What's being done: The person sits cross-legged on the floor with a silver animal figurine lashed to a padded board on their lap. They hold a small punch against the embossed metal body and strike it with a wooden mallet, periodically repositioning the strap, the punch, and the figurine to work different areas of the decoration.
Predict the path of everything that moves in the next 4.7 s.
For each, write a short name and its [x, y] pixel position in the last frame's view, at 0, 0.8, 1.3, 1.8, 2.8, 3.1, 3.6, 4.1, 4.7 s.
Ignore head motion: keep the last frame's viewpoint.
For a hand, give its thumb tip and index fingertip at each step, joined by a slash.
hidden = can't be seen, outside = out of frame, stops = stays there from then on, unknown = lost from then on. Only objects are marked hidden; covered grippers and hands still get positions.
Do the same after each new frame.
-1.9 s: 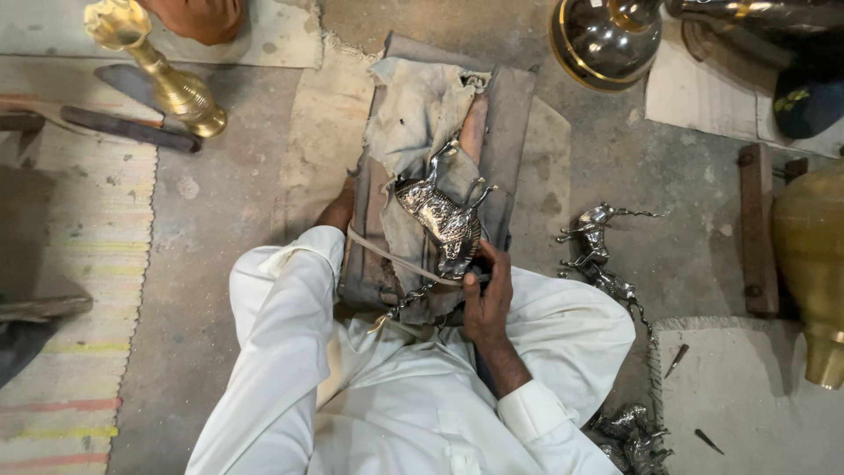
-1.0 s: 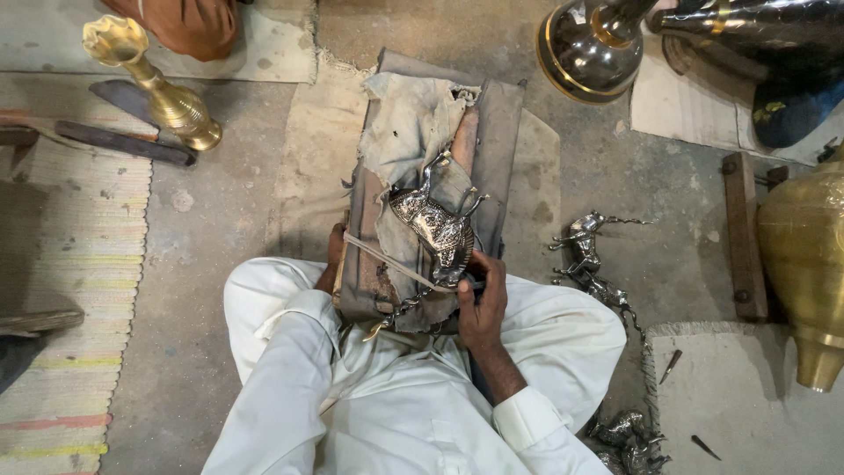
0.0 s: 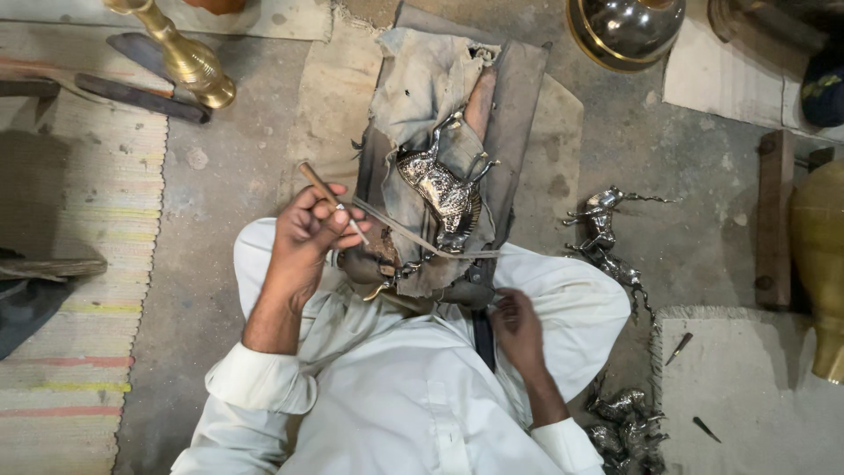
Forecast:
small wooden-handled punch: [332, 201] [398, 209] [409, 165] [452, 168] [463, 185] [466, 184] [465, 184] [464, 181] [463, 189]
dark wooden mallet stick: [484, 339] [484, 339] [484, 339] [520, 323] [569, 178] [595, 154] [618, 155] [609, 153] [619, 157]
left hand: [344, 212]/[343, 192] [413, 228]/[409, 195] [432, 195]/[425, 168] [471, 197]/[457, 173] [471, 196]/[458, 188] [472, 196]/[457, 189] [465, 201]/[458, 187] stops
right hand: [486, 300]/[496, 276] [675, 176]/[784, 155] [550, 245]/[560, 225] [510, 300]/[490, 291] [559, 201]/[553, 148] [579, 168]/[566, 131] [601, 166]/[588, 132] stops

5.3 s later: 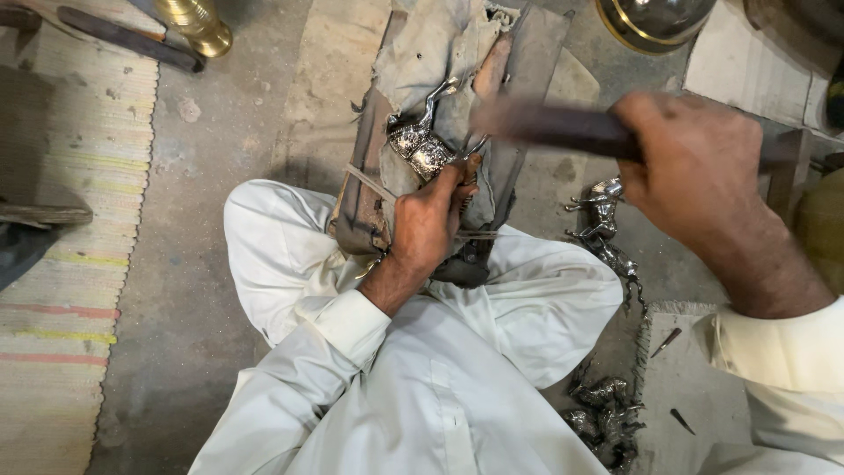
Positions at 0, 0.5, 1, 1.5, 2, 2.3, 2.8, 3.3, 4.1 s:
small wooden-handled punch: [471, 173] [465, 173] [462, 173] [461, 175] [460, 175] [465, 175] [456, 171] [432, 160] [460, 179]
dark wooden mallet stick: [633, 139] [635, 150] [631, 157] [631, 152] [623, 136] [623, 157] [576, 173] [569, 174] [574, 156]
left hand: [465, 190]/[460, 169] [465, 187]/[456, 168] [463, 190]/[454, 175] [452, 197]/[450, 178] [456, 196]/[451, 177] [464, 197]/[453, 173] [465, 195]/[450, 170] [454, 192]/[443, 162] [465, 203]/[454, 174]
right hand: [628, 159]/[623, 122] [620, 161]/[613, 131] [622, 178]/[611, 139] [615, 170]/[611, 137] [618, 161]/[622, 126] [620, 184]/[612, 144] [565, 204]/[583, 180] [557, 205]/[577, 181] [572, 179]/[578, 142]

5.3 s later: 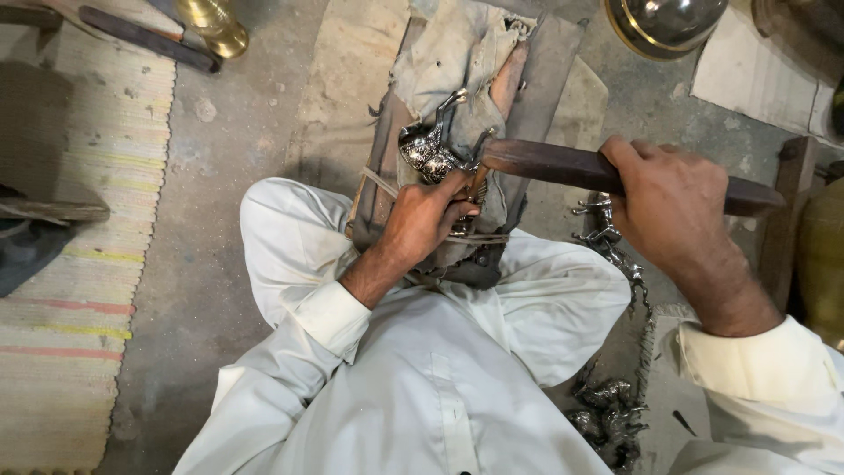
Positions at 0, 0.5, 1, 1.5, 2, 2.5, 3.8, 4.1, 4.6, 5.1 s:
dark wooden mallet stick: [630, 175] [628, 179] [618, 175] [613, 176] [620, 184] [621, 184] [606, 186] [614, 193] [622, 191] [615, 183]
left hand: [477, 207]/[469, 182] [473, 208]/[471, 184] [470, 210]/[471, 181] [467, 212]/[466, 184] [466, 213]/[462, 187] [464, 211]/[465, 182] [476, 212]/[475, 191] [474, 209]/[476, 189] [468, 210]/[474, 183] [460, 209]/[470, 182]
right hand: [620, 197]/[616, 160] [615, 198]/[612, 164] [607, 194]/[608, 160] [603, 196]/[608, 162] [615, 198]/[608, 166] [613, 198]/[608, 168] [602, 210]/[604, 177] [615, 207]/[619, 184] [616, 205]/[617, 180] [608, 198]/[618, 179]

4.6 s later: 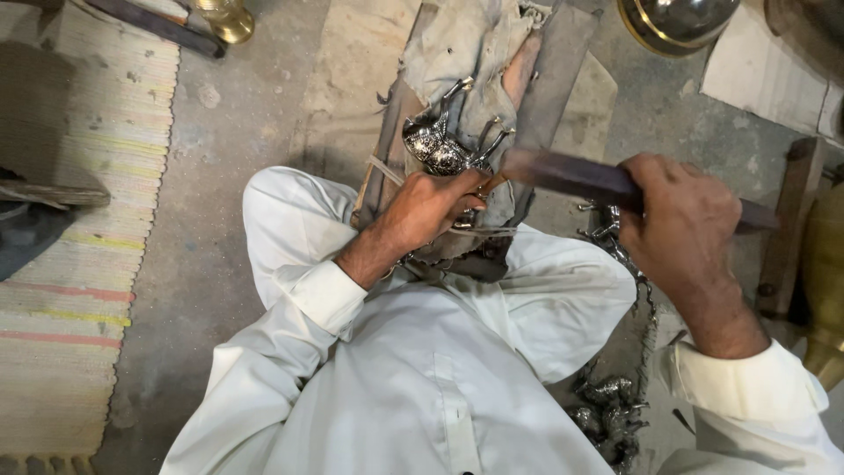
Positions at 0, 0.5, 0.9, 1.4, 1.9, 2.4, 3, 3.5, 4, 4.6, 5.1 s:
small wooden-handled punch: [491, 185] [486, 182] [481, 183] [460, 177] [483, 161] [480, 170] [479, 167] [476, 167] [479, 166] [479, 172] [429, 145]
dark wooden mallet stick: [636, 189] [628, 180] [637, 189] [640, 192] [596, 191] [638, 188] [636, 167] [652, 170] [646, 145] [656, 173] [597, 183]
left hand: [477, 205]/[484, 178] [468, 204]/[480, 176] [469, 203]/[476, 176] [459, 193]/[461, 168] [488, 179]/[486, 149] [486, 181]/[470, 171] [478, 181]/[474, 163] [478, 184]/[467, 170] [477, 187]/[467, 170] [480, 196]/[475, 168] [445, 176]/[436, 149]
right hand: [629, 203]/[630, 177] [621, 196]/[632, 176] [629, 198]/[629, 177] [618, 203]/[617, 176] [574, 215]/[598, 190] [626, 193]/[621, 161] [626, 174]/[628, 148] [631, 177]/[630, 160] [623, 156]/[640, 126] [639, 176]/[632, 156] [583, 212]/[601, 188]

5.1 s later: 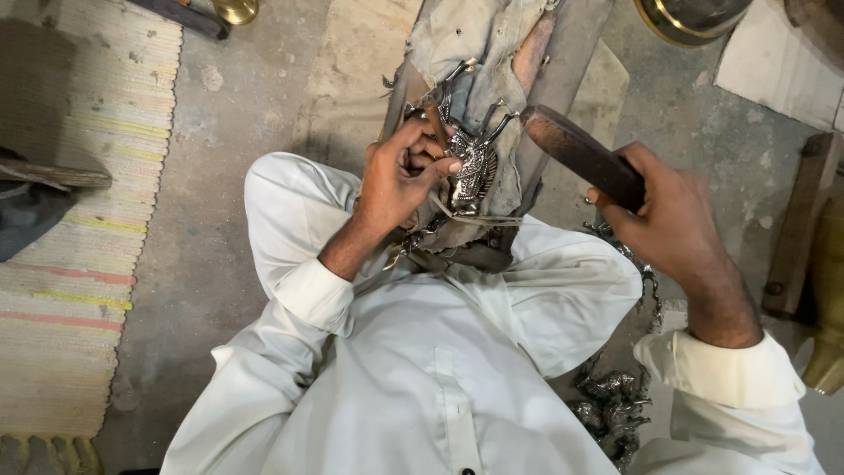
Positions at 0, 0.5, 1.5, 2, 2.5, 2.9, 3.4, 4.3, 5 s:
silver embossed animal figurine: [463, 149] [463, 149] [463, 149] [463, 149] [463, 149] [463, 149] [443, 116] [425, 122] [425, 122]
small wooden-handled punch: [438, 131] [464, 155] [476, 150] [460, 141] [403, 160] [398, 137] [379, 134] [428, 126] [419, 135]
dark wooden mallet stick: [609, 172] [598, 173] [636, 143] [648, 153] [545, 163] [483, 201] [510, 135] [619, 112] [623, 93]
thin beige strap: [452, 215] [452, 215] [452, 215] [452, 215] [452, 215] [448, 204] [441, 170] [454, 181] [454, 181]
left hand: [454, 162]/[445, 134] [462, 174]/[464, 157] [472, 177]/[480, 141] [468, 169]/[463, 141] [422, 183]/[410, 162] [422, 162]/[408, 137] [409, 160]/[395, 133] [441, 124]/[434, 101] [439, 128]/[432, 113]
right hand: [594, 201]/[613, 176] [577, 193]/[594, 152] [627, 165]/[635, 128] [631, 166]/[627, 137] [526, 197]/[550, 185] [450, 226]/[481, 197] [471, 163]/[486, 162] [599, 108]/[584, 83] [597, 90]/[595, 84]

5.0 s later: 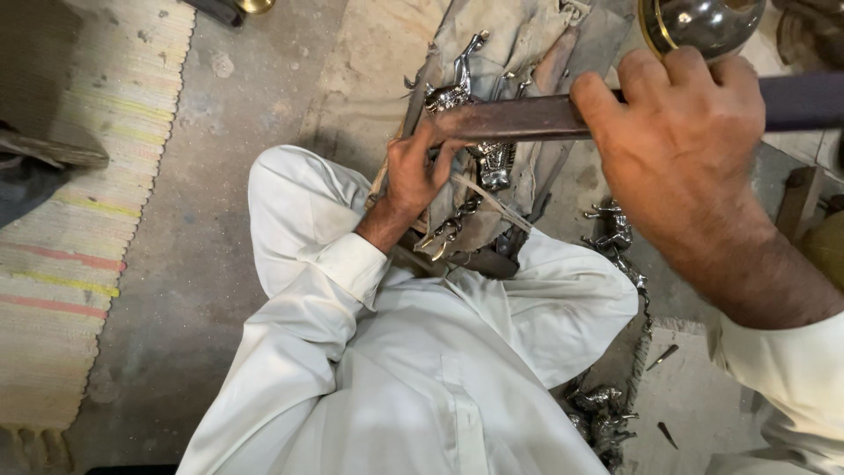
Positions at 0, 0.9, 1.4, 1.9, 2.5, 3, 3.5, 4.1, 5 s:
small wooden-handled punch: [437, 140] [442, 139] [447, 140] hidden hidden [453, 128] [452, 154] hidden hidden
dark wooden mallet stick: [646, 112] [649, 105] [655, 115] [657, 135] [660, 151] [662, 146] [655, 149] [639, 162] [648, 157]
left hand: [456, 134]/[452, 119] [460, 137]/[456, 114] [467, 145]/[468, 122] [471, 155]/[467, 140] [471, 163]/[477, 143] [462, 139]/[454, 116] [456, 148]/[464, 129] [481, 159]/[481, 134] [470, 165]/[483, 135]
right hand: [621, 107]/[620, 101] [629, 121]/[622, 98] [651, 118]/[637, 105] [643, 133]/[637, 125] [648, 147]/[645, 141] [643, 152]/[649, 138] [646, 148]/[631, 131] [627, 148]/[636, 153] [635, 156]/[631, 147]

